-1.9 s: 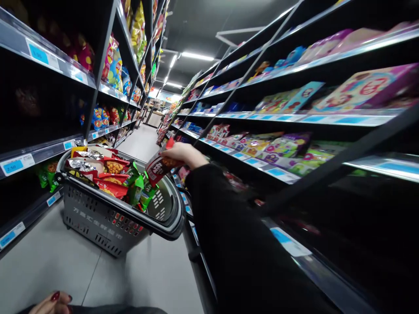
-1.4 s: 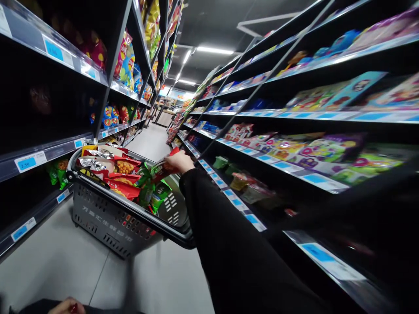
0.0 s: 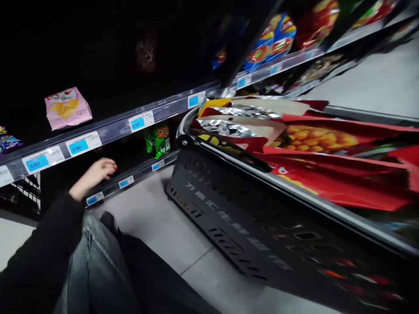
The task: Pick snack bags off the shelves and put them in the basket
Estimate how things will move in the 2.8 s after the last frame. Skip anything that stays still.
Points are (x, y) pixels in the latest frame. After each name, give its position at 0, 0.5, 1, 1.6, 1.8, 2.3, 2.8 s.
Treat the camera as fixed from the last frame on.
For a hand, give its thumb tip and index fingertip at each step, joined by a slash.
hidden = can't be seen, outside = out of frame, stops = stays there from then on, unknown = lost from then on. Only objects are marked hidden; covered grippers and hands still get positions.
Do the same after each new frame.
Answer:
red peanut snack bag: hidden hidden (123, 173) (179, 235) (173, 236) stops

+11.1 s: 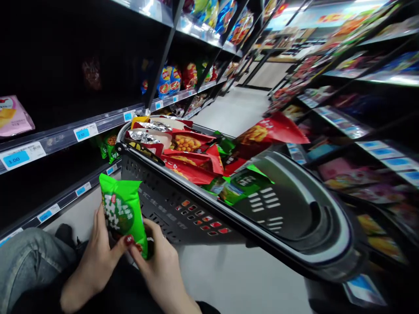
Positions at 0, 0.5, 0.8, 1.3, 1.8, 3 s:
green peanut snack bag: (123, 214) (100, 222) (110, 221) (137, 264) (129, 251) (178, 301)
left hand: (126, 229)/(106, 199) (91, 209)/(113, 210) unknown
right hand: (131, 239)/(134, 219) (124, 268)/(113, 260) (160, 230)/(151, 231) (170, 216)/(163, 217) (155, 212)/(154, 211) (178, 209)/(177, 224)

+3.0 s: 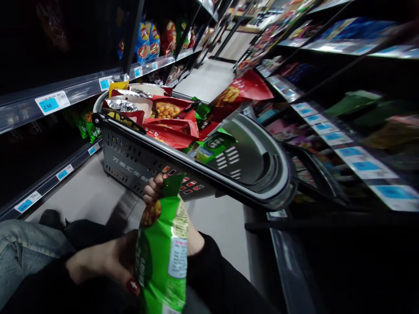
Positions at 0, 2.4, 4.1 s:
red peanut snack bag: (239, 92) (239, 92) (297, 91)
green peanut snack bag: (162, 253) (233, 126) (195, 151)
right hand: (159, 174)/(159, 188) (237, 137)/(234, 133) (331, 68)/(348, 58)

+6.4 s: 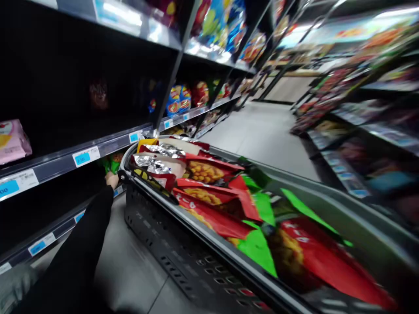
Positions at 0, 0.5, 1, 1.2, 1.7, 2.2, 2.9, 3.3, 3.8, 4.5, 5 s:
green peanut snack bag: (114, 164) (75, 229) (89, 309) (99, 304) (102, 295) (102, 294) (103, 284) (93, 301) (101, 303) stops
left hand: (119, 170)/(116, 170) (87, 232)/(84, 223) outside/(102, 261) (101, 295)/(111, 264) (105, 280)/(113, 267) (104, 276)/(111, 269) (106, 301)/(113, 253) outside/(115, 271) outside/(121, 281) outside/(121, 275) (109, 299)/(118, 268)

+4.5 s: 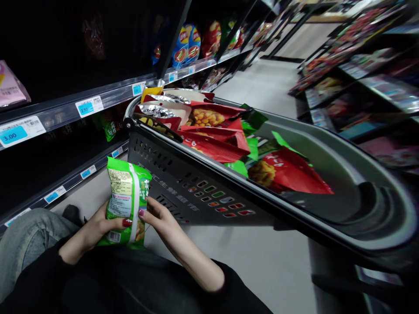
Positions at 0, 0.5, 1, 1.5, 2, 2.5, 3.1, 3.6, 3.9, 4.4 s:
green peanut snack bag: (126, 203) (124, 207) (124, 211) (124, 211) (125, 203) (128, 203) (125, 205) (124, 207) (127, 202) (111, 229)
left hand: (133, 221)/(134, 201) (127, 213)/(130, 200) (124, 207)/(132, 205) (124, 207)/(133, 207) (127, 225)/(133, 200) (132, 229)/(140, 204) (127, 208)/(128, 200) (123, 203)/(130, 204) (117, 195)/(124, 192) unknown
right hand: (135, 209)/(132, 200) (136, 206)/(132, 203) (135, 203)/(134, 208) (135, 204)/(135, 209) (139, 214)/(136, 200) (139, 215)/(136, 202) (138, 207)/(134, 203) (136, 205)/(134, 206) (139, 206)/(137, 201) (128, 234)/(137, 202)

